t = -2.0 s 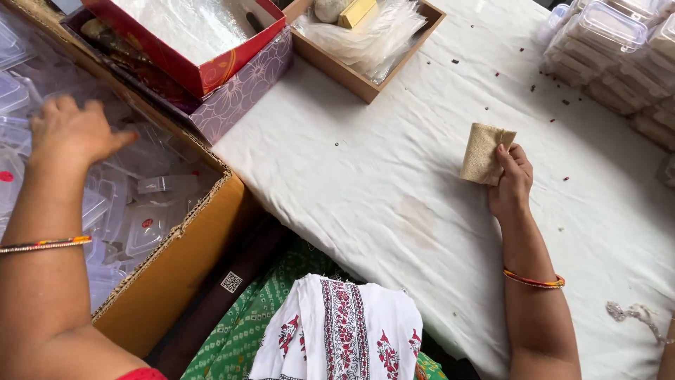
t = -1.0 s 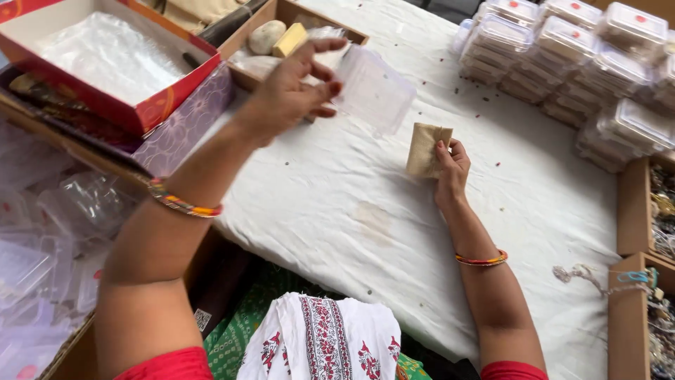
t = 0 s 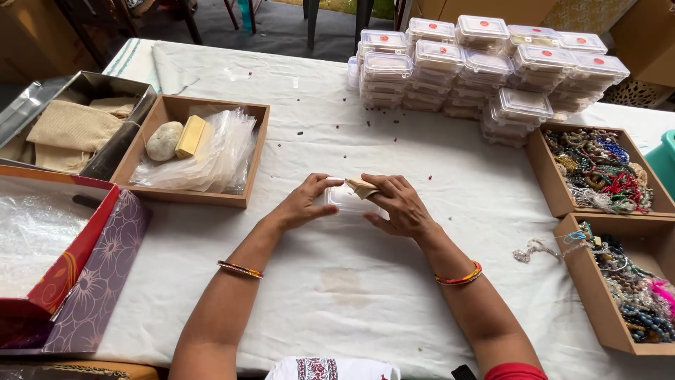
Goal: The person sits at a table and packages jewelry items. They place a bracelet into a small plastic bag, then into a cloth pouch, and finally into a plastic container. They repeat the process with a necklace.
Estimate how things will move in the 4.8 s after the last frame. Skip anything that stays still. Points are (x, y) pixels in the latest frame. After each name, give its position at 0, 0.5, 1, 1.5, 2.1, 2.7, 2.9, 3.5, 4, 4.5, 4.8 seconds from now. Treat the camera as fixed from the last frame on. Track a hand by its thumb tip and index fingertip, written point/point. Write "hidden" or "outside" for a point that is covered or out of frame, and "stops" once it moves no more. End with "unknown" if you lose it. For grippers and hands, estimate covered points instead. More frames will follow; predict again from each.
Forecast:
beige cloth pouch: (362, 188) (412, 146) (351, 190) (350, 193) (354, 195) hidden hidden hidden hidden hidden hidden
clear plastic container with hinged lid: (351, 199) (363, 203) (351, 192) (350, 191) (353, 193) (354, 198) (351, 196) (356, 198) (535, 89) (541, 76) (540, 80)
left hand: (338, 205)/(342, 180) (347, 228)/(348, 173) (348, 225)/(344, 169) (349, 219)/(341, 188) (351, 223)/(336, 205) (344, 218)/(349, 181) (342, 206)/(342, 184) (351, 208)/(360, 186) (350, 207)/(355, 184) stops
right hand: (366, 210)/(367, 195) (401, 161)/(406, 145) (358, 199)/(356, 195) (360, 211)/(352, 205) (364, 201)/(362, 198) (374, 197)/(377, 172) (361, 210)/(366, 176) (365, 201)/(365, 179) (553, 98)/(555, 86) (530, 101)/(548, 91) (584, 128)/(591, 121)

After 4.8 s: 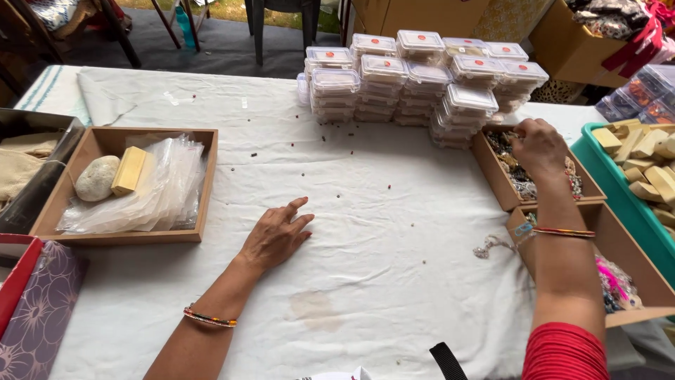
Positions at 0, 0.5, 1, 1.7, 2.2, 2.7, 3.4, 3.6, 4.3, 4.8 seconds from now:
white bead necklace: hidden hidden hidden (613, 195) (371, 253) (320, 249) (315, 236) (317, 236) (316, 237) (305, 234)
left hand: (309, 236)/(310, 217) (309, 234)/(307, 221) (310, 232)/(307, 220) (309, 234)/(306, 222) (341, 249)/(321, 196) (291, 199)/(301, 195) (280, 194)/(290, 183) (300, 204)/(304, 204) (301, 206)/(306, 225) (295, 203)/(293, 199)
right hand: (514, 141)/(519, 134) (592, 264)/(594, 255) (583, 268)/(591, 253) outside (332, 214)/(323, 202) (343, 241)/(338, 216) (299, 227)/(300, 217) (303, 225)/(305, 219) (311, 215)/(316, 207) (305, 220)/(305, 213)

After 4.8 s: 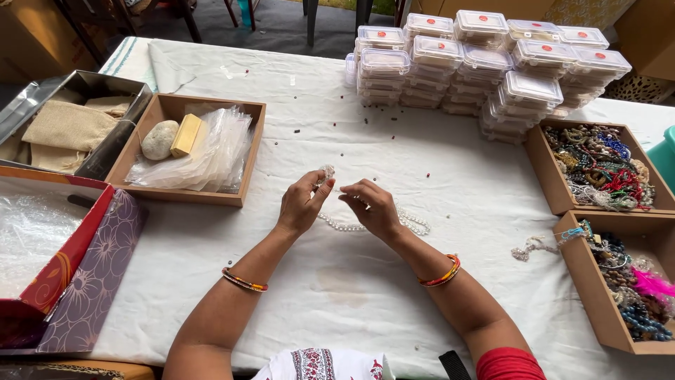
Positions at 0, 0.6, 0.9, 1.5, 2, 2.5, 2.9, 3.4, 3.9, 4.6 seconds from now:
white bead necklace: (340, 211) (358, 182) (353, 190) (360, 195) (355, 197) (360, 194) (350, 180) (360, 193) (350, 171) (364, 209)
left hand: (333, 180)/(331, 177) (359, 164)/(369, 158) (348, 175)/(349, 168) (353, 182)/(359, 172) (355, 164)/(364, 164) (360, 170)/(364, 183) (349, 164)/(350, 160) (356, 169)/(360, 186) (353, 167)/(354, 164) (373, 192)/(353, 216)
right hand: (341, 198)/(341, 191) (362, 176)/(360, 171) (360, 181)/(364, 174) (377, 179)/(372, 171) (353, 192)/(353, 173) (376, 169)/(373, 172) (349, 193)/(352, 179) (372, 172)/(378, 169) (352, 191)/(352, 179) (385, 164)/(390, 167)

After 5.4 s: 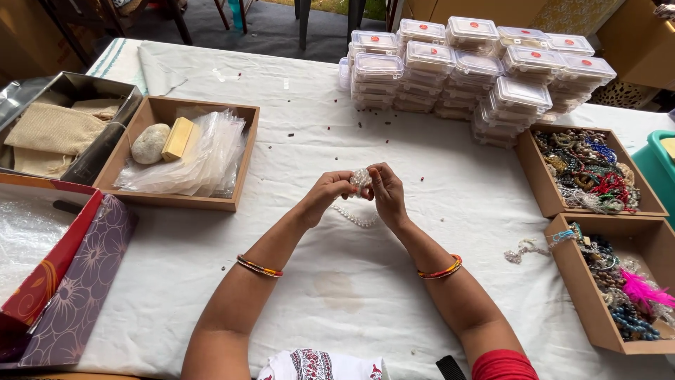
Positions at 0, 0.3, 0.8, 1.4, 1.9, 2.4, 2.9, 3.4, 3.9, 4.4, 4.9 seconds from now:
white bead necklace: (360, 185) (342, 165) (360, 176) (347, 185) (342, 161) (343, 174) (336, 171) (337, 170) (344, 163) (355, 198) (342, 158)
left hand: (353, 189)/(364, 188) (342, 187)/(347, 168) (359, 183)/(366, 181) (350, 195)/(343, 190) (347, 166)/(351, 161) (348, 181)/(349, 178) (341, 170)/(342, 169) (335, 184)/(335, 166) (350, 171)/(356, 161) (363, 204)/(357, 203) (348, 168)/(353, 157)
right hand: (369, 175)/(364, 175) (350, 192)/(349, 178) (374, 173)/(365, 174) (356, 185)/(362, 179) (353, 190)/(348, 179) (357, 186)/(358, 179) (368, 194)/(371, 170) (344, 194)/(347, 184) (356, 181)/(348, 172) (360, 185)/(368, 179) (346, 189)/(350, 177)

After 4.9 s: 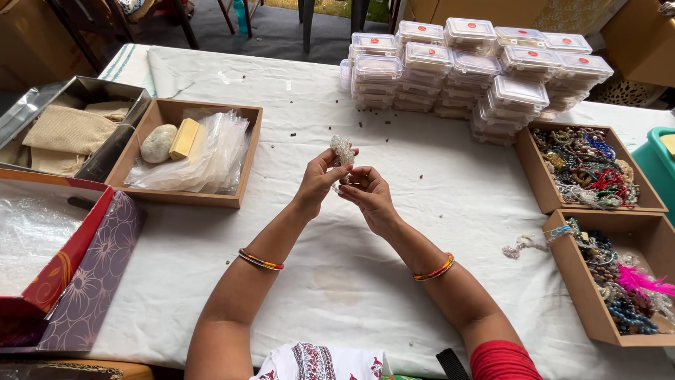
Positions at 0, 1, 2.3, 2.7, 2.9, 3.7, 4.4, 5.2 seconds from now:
white bead necklace: (342, 154) (349, 187) (350, 189) (339, 194) (340, 193) (346, 188) (386, 155) (368, 173)
small clear plastic bag: hidden hidden hidden hidden hidden (272, 105) (338, 184) (330, 145)
left hand: (347, 164)/(353, 153) (354, 195)/(353, 187) (350, 182)/(346, 179) (175, 141)/(150, 128) (38, 231)/(5, 210) (241, 116)/(235, 103) (335, 158)/(327, 146) (330, 168)/(330, 171)
right hand: (346, 185)/(351, 173) (345, 203)/(342, 172) (354, 180)/(343, 165) (339, 184)/(331, 177) (339, 183)/(331, 177) (348, 178)/(338, 171) (390, 146)/(391, 135) (373, 166)/(365, 155)

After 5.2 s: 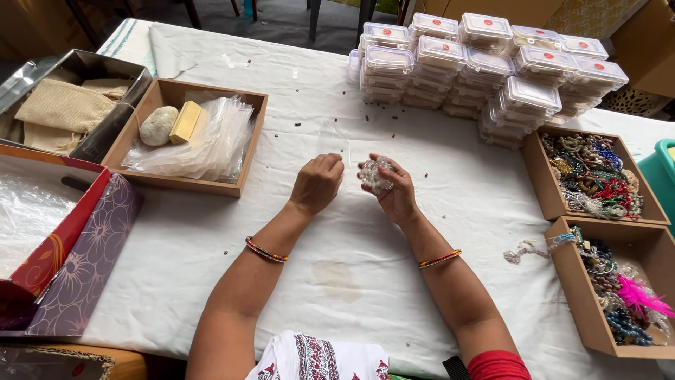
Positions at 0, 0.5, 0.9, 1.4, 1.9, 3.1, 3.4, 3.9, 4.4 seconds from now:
white bead necklace: (374, 175) (367, 174) (355, 185) (384, 167) (362, 186) (361, 177) (358, 177) (354, 174) (349, 177)
small clear plastic bag: (335, 144) (315, 144) (322, 148) (345, 159) (346, 171) (342, 161) (343, 160) (350, 164) (349, 170)
left hand: (335, 168)/(334, 171) (325, 170)/(329, 164) (333, 162)/(337, 146) (353, 189)/(354, 187) (341, 172)/(346, 167) (352, 195)/(364, 155) (334, 193)/(361, 154) (343, 190)/(345, 170) (347, 189)/(344, 165)
right hand: (380, 169)/(372, 157) (369, 164)/(363, 157) (356, 178)/(347, 172) (389, 159)/(386, 146) (360, 176)/(354, 171) (373, 161)/(360, 163) (367, 179)/(373, 160) (359, 177)/(363, 168) (362, 177)/(357, 172)

